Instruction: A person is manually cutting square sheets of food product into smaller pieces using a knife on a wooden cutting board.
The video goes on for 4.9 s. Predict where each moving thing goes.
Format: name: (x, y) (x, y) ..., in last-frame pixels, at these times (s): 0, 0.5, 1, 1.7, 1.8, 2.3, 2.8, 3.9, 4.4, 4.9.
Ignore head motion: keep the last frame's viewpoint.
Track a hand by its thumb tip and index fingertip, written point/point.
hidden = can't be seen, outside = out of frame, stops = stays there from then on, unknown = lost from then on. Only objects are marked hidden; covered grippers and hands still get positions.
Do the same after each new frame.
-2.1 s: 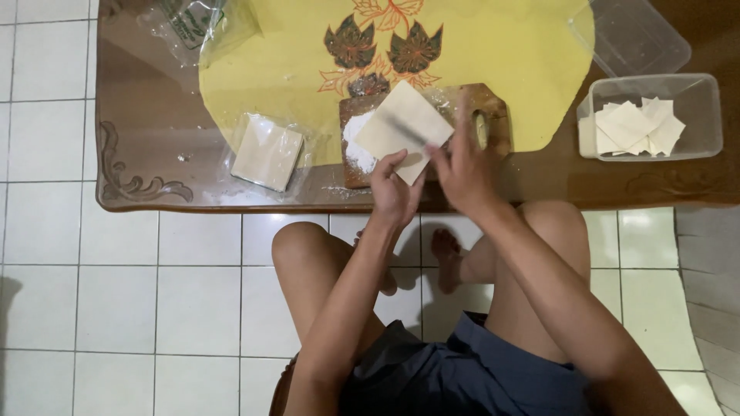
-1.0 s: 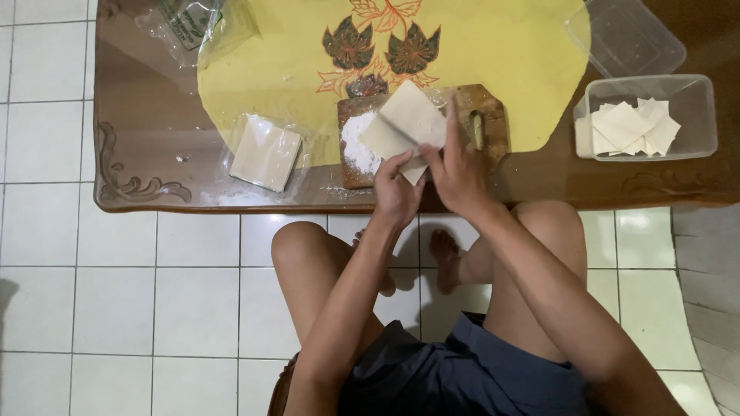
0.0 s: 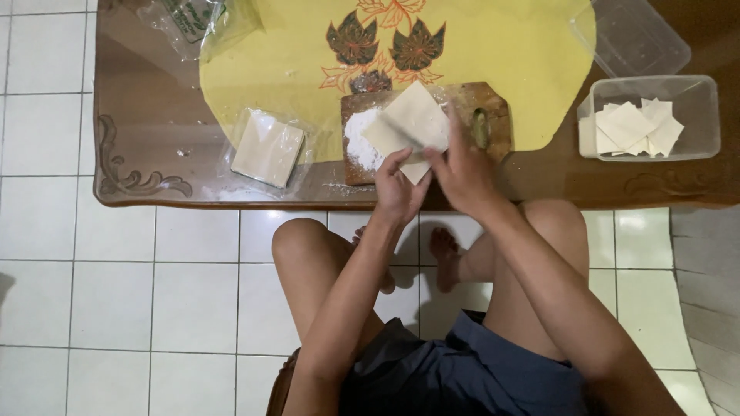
black-handled knife: (423, 149) (441, 130) hidden hidden hidden hidden hidden hidden hidden hidden
left hand: (406, 153)/(414, 144) (395, 143)/(401, 130) (394, 147)/(400, 127) (371, 120)/(424, 102) (379, 121)/(425, 104) (424, 146)/(433, 144) (417, 149)/(417, 131) (427, 162)/(421, 145) (419, 166)/(418, 155) (420, 166)/(424, 155)
right hand: (419, 144)/(445, 95) (444, 123)/(467, 88) (429, 151)/(436, 157) (471, 116)/(479, 118) (473, 117)/(481, 117) (458, 129)/(463, 128) (428, 152)/(447, 97) (448, 133)/(470, 93) (431, 129)/(452, 77) (427, 144)/(437, 101)

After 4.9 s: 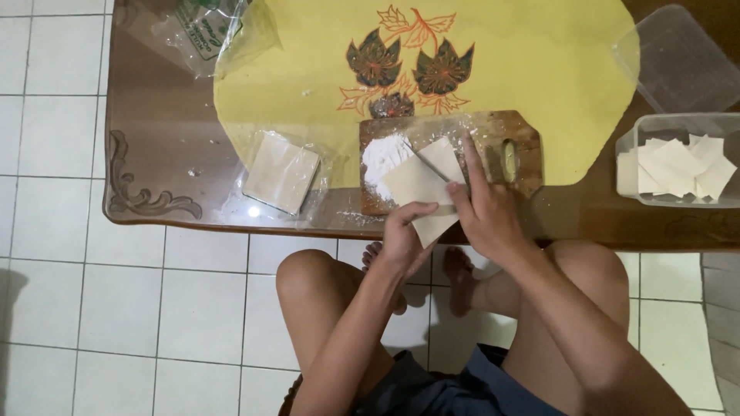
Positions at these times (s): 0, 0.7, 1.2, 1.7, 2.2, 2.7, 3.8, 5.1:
left hand: (442, 201)/(446, 188) (430, 193)/(426, 177) (436, 158)/(449, 131) (448, 176)/(455, 166) (446, 188)/(453, 172) (430, 182)/(434, 160) (423, 190)/(434, 175) (434, 180)/(442, 161)
right hand: (452, 181)/(464, 134) (483, 143)/(489, 124) (526, 145)/(530, 143) (521, 139)/(537, 122) (470, 192)/(486, 166) (453, 183)/(479, 153) (490, 161)/(484, 151) (460, 196)/(471, 147)

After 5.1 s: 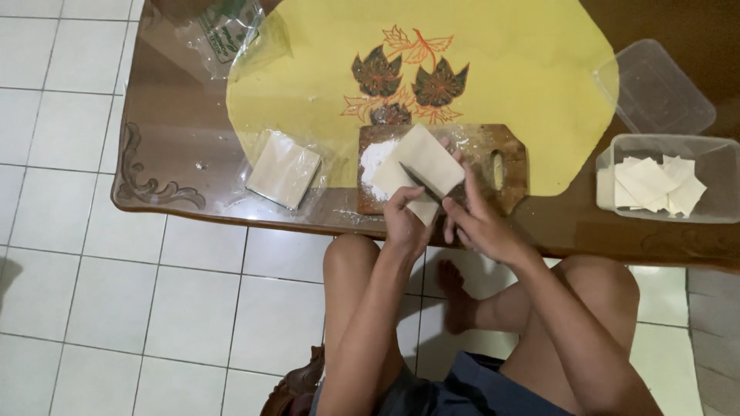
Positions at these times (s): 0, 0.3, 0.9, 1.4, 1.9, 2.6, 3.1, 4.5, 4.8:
left hand: (424, 188)/(433, 171) (419, 186)/(426, 169) (408, 180)/(410, 161) (355, 163)/(364, 150) (362, 161)/(372, 149) (364, 157)/(373, 144) (365, 163)/(375, 146) (355, 158)/(369, 142) (347, 159)/(361, 143)
right hand: (446, 200)/(458, 157) (456, 189)/(464, 158) (483, 177)/(477, 169) (499, 192)/(492, 163) (487, 193)/(478, 165) (476, 190)/(467, 162) (478, 183)/(466, 157) (459, 201)/(441, 177) (482, 192)/(472, 163)

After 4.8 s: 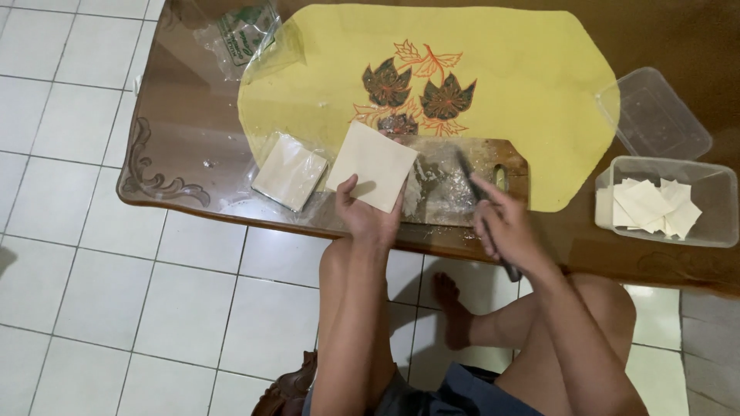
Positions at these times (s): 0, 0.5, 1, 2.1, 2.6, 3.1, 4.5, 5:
left hand: (354, 164)/(368, 150) (357, 166)/(369, 151) (355, 150)/(375, 131) (365, 150)/(386, 130) (366, 150)/(386, 128) (365, 152)/(385, 129) (424, 188)/(429, 175) (432, 188)/(440, 173)
right hand: (484, 204)/(475, 175) (472, 225)/(462, 197) (513, 232)/(514, 202) (474, 249)/(478, 225) (451, 238)/(455, 211) (452, 238)/(456, 213) (450, 233)/(446, 217) (475, 219)/(475, 203)

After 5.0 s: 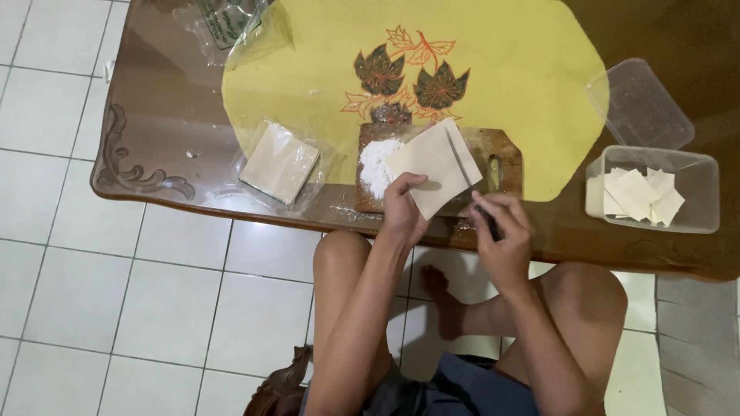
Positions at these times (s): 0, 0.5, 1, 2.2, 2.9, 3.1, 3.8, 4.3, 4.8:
left hand: (426, 179)/(434, 164) (431, 179)/(439, 164) (439, 172)/(442, 159) (431, 184)/(432, 172) (440, 184)/(441, 176) (439, 184)/(439, 173) (349, 146)/(356, 131) (349, 146)/(357, 129) (348, 159)/(354, 146)
right hand: (472, 210)/(473, 193) (462, 215)/(454, 201) (473, 208)/(500, 181) (480, 210)/(492, 196) (486, 207)/(492, 196) (488, 203)/(495, 194) (492, 213)/(493, 203) (449, 219)/(451, 201) (449, 213)/(452, 195)

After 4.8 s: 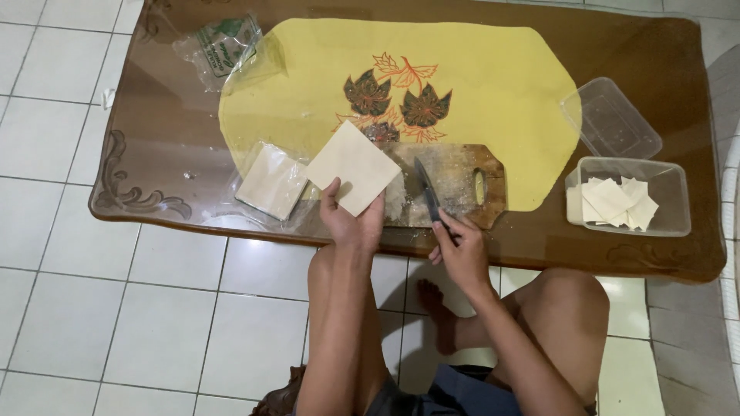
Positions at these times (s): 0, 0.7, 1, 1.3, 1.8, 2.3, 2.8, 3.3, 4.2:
left hand: (338, 176)/(344, 165) (412, 181)/(407, 176) (439, 210)/(433, 165) (439, 206)/(440, 154) (432, 219)/(438, 196) (436, 218)/(440, 193) (433, 212)/(440, 195) (439, 216)/(438, 192) (435, 210)/(440, 188)
right hand: (437, 225)/(439, 207) (492, 207)/(492, 193) (487, 208)/(497, 189) (464, 220)/(470, 201) (449, 235)/(451, 214) (450, 237)/(449, 220) (446, 241)/(443, 217) (441, 245)/(442, 218) (448, 240)/(447, 211)

